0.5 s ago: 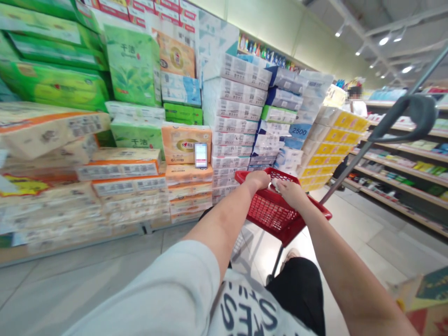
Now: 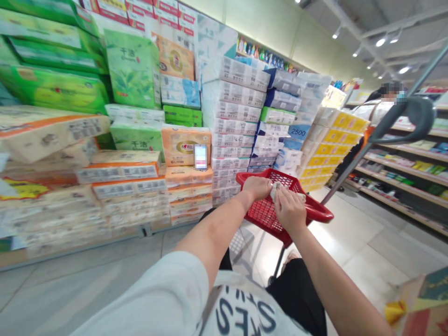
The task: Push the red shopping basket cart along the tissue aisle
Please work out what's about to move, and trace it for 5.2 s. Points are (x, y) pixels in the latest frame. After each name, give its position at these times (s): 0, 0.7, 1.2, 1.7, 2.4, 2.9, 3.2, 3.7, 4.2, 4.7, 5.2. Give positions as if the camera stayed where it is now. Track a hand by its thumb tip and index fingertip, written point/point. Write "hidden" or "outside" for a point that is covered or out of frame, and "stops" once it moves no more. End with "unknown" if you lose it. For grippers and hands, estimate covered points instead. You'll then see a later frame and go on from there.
right hand: (279, 197)/(277, 187) (279, 199)/(277, 188) (276, 198)/(274, 187) (275, 197)/(274, 185) (271, 198)/(273, 187) (274, 197)/(275, 189) (276, 199)/(278, 187) (273, 199)/(274, 186) (276, 198)/(276, 185) (276, 202)/(276, 188) (274, 204)/(272, 189)

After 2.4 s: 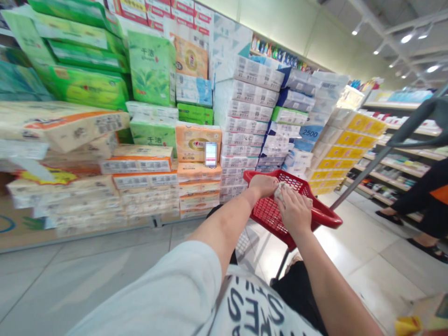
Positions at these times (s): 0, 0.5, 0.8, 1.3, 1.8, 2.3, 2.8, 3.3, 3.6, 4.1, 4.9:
right hand: (281, 197)/(283, 186) (284, 197)/(285, 189) (285, 199)/(288, 187) (283, 199)/(283, 185) (285, 198)/(285, 185) (285, 201)/(286, 188) stops

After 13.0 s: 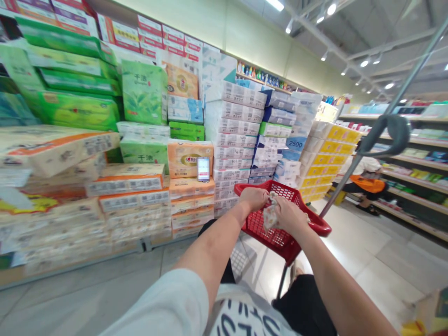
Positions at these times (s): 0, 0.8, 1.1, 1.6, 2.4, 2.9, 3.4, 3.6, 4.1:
red shopping basket cart: (277, 217) (275, 217) (275, 216) (275, 217) (278, 216) (276, 215) (277, 209) (277, 207) (284, 207)
white cleaning cloth: (270, 213) (269, 211) (269, 210) (269, 211) (287, 218) (285, 215) (264, 196) (269, 196) (282, 200)
left hand: (267, 194)/(266, 199) (268, 194)/(266, 199) (268, 194)/(266, 199) (268, 194)/(266, 199) (292, 211)/(290, 198) (284, 206)/(282, 201) (262, 183)/(262, 188) (263, 185)/(263, 188) (279, 193)/(277, 187)
right hand: (276, 205)/(272, 197) (273, 203)/(275, 196) (273, 202)/(275, 193) (273, 206)/(275, 198) (295, 193)/(292, 182) (295, 210)/(299, 202) (280, 217)/(285, 196) (289, 216)/(288, 202) (307, 213)/(306, 209)

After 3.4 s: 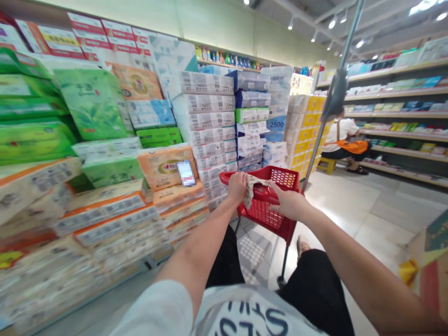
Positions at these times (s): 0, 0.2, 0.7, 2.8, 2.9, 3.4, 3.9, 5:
red shopping basket cart: (266, 199) (266, 196) (273, 194) (268, 191) (268, 189) (268, 192) (267, 190) (266, 203)
white cleaning cloth: (251, 189) (255, 187) (269, 188) hidden (273, 201) (272, 213) (270, 227) (282, 206)
left hand: (246, 175)/(247, 180) (247, 177)/(248, 180) (265, 182)/(263, 175) unknown
right hand: (270, 206)/(271, 183) (279, 202)/(276, 188) (296, 195)/(295, 190) (290, 194)/(288, 192) (289, 194)/(288, 192) (286, 195)/(286, 192) (286, 195)/(284, 193) (266, 196)/(263, 191)

